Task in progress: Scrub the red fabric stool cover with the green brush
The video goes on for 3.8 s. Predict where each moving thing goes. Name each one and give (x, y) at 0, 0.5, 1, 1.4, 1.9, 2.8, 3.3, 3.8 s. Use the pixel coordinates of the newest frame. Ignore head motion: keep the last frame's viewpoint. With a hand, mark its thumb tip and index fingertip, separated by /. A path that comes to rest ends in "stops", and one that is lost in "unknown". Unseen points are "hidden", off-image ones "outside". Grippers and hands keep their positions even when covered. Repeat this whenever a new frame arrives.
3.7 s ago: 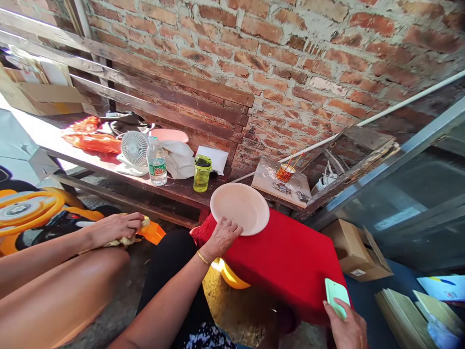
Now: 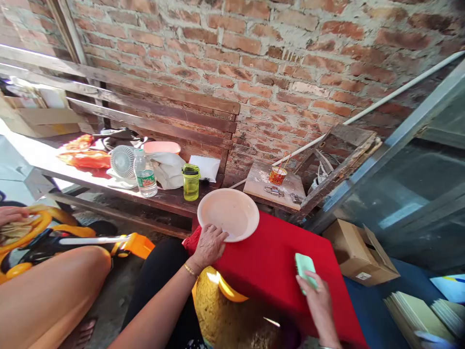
light green scrub brush: (306, 270) (286, 283) (290, 277) (284, 267) (308, 283) (361, 315) (348, 309) hidden
right hand: (300, 275)/(303, 273) (280, 293)/(284, 286) (285, 285)/(289, 281) (280, 277)/(282, 272) unknown

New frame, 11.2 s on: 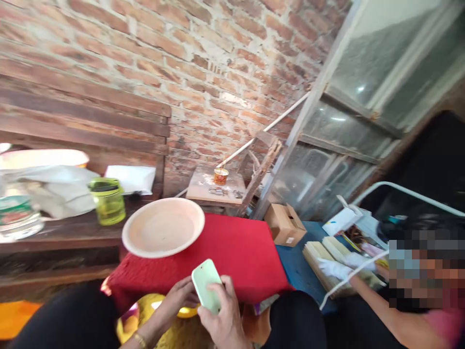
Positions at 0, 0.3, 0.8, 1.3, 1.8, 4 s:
light green scrub brush: (208, 285) (217, 277) (205, 294) (234, 270) (203, 262) (223, 252)
left hand: (199, 280)/(199, 288) (202, 284)/(203, 291) (202, 285)/(202, 294) (178, 272)/(181, 274) (165, 273)/(168, 274) (192, 260)/(190, 259)
right hand: (205, 313)/(205, 290) (210, 300)/(210, 283) (205, 307)/(206, 287) (227, 279)/(229, 272) (200, 273)/(202, 263) (221, 256)/(225, 254)

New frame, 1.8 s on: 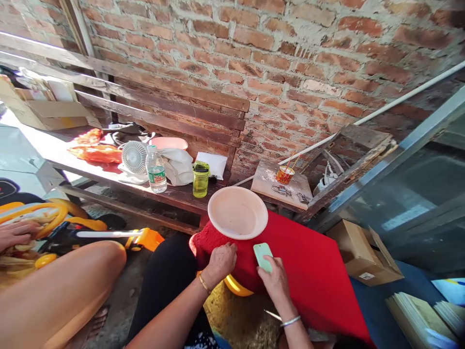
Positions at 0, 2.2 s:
light green scrub brush: (264, 257) (285, 257)
left hand: (232, 252)/(233, 253) (253, 250)/(251, 248)
right hand: (262, 267)/(263, 258) (285, 261)/(285, 259)

